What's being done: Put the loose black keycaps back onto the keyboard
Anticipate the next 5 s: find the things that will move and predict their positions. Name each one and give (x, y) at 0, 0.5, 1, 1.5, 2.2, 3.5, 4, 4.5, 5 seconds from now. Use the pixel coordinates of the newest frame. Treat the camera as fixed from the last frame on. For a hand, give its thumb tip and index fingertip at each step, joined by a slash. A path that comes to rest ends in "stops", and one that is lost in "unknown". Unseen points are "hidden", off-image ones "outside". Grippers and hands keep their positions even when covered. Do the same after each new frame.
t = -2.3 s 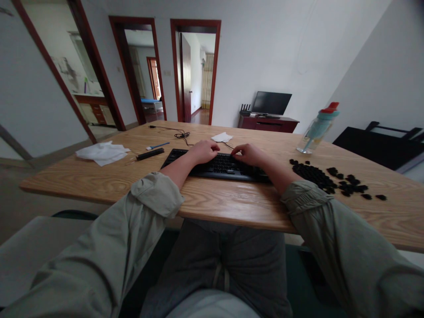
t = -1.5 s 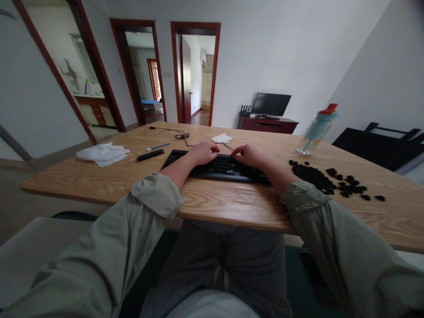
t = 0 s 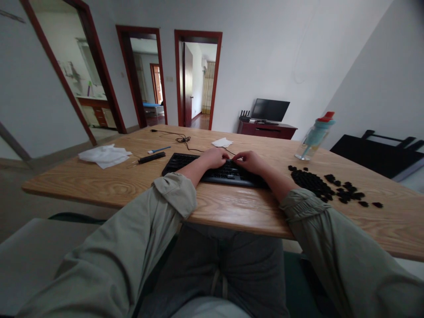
left hand: (224, 160)/(230, 160) (223, 162)/(234, 161) (224, 162)/(234, 162) (222, 160)/(231, 161) (221, 160)/(228, 160) (224, 162)/(231, 162) (225, 162)/(234, 161) (233, 161)/(233, 162) (231, 161)/(231, 162)

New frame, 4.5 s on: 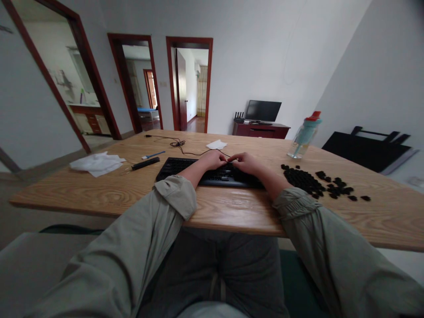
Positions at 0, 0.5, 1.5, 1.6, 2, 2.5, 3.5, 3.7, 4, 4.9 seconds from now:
left hand: (227, 163)/(227, 164) (226, 163)/(226, 164) (218, 161)/(220, 161) stops

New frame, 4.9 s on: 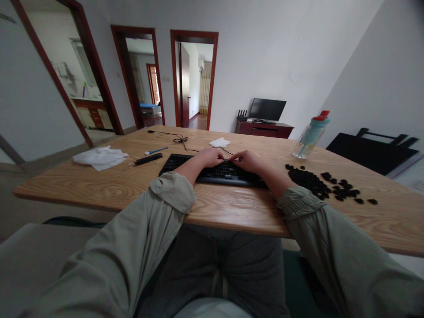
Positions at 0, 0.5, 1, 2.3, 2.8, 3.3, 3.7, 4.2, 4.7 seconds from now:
black keycap: hidden hidden hidden hidden (320, 202) (320, 202) (320, 202) (320, 202) (308, 191)
left hand: (223, 161)/(224, 162) (229, 162)/(233, 160) (230, 161)/(233, 161) (228, 162)/(231, 165) (227, 162)/(231, 166) (228, 161)/(230, 163) (226, 162)/(230, 163) (237, 160)/(241, 156) (287, 198)/(290, 200)
right hand: (234, 162)/(229, 161) (237, 164)/(230, 160) (239, 164)/(232, 160) (269, 151)/(260, 149) (303, 152)/(296, 148) (328, 149)/(324, 142) (335, 148)/(331, 141) (338, 207)/(331, 203) (311, 193)/(309, 191)

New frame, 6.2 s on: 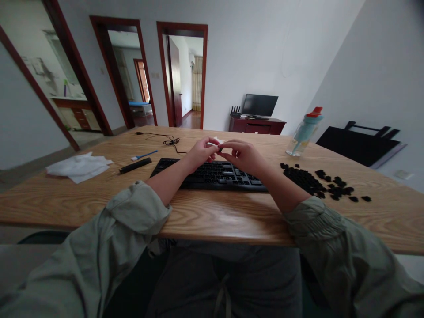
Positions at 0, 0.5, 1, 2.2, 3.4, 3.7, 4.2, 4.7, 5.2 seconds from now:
black keycap: (219, 149) (222, 154) (235, 163) (235, 163) (235, 163) (235, 163) (234, 164) hidden hidden
black keycap: hidden hidden hidden hidden hidden hidden hidden (296, 208) (329, 208)
left hand: (219, 149)/(218, 146) (227, 151)/(221, 150) (185, 149)/(182, 148) (168, 147)/(167, 147) (169, 150)/(168, 150) (169, 151)/(168, 150) stops
right hand: (222, 155)/(216, 149) (224, 155)/(224, 153) (236, 164)/(235, 166) (238, 166)/(235, 165) (238, 165)/(234, 165) (239, 166)/(235, 165) (239, 167)/(234, 166) (300, 184)/(293, 181) (309, 218)/(293, 214)

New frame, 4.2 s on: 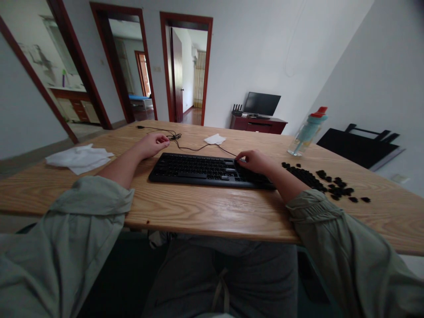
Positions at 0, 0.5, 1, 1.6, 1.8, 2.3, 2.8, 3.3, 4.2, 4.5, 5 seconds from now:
black keycap: hidden (296, 206) (328, 207) (362, 208) (363, 208) (366, 209) (371, 210) stops
black keycap: (353, 200) (353, 200) (353, 200) (353, 200) (353, 197) (307, 164) (269, 166) (260, 174) stops
right hand: (240, 163)/(235, 162) (302, 182)/(294, 179) (309, 215)/(293, 212) (364, 207)/(360, 202) (349, 199)/(348, 197) (307, 161)/(292, 161) (265, 166)/(265, 166) (260, 175)/(257, 174) (265, 178)/(258, 177) stops

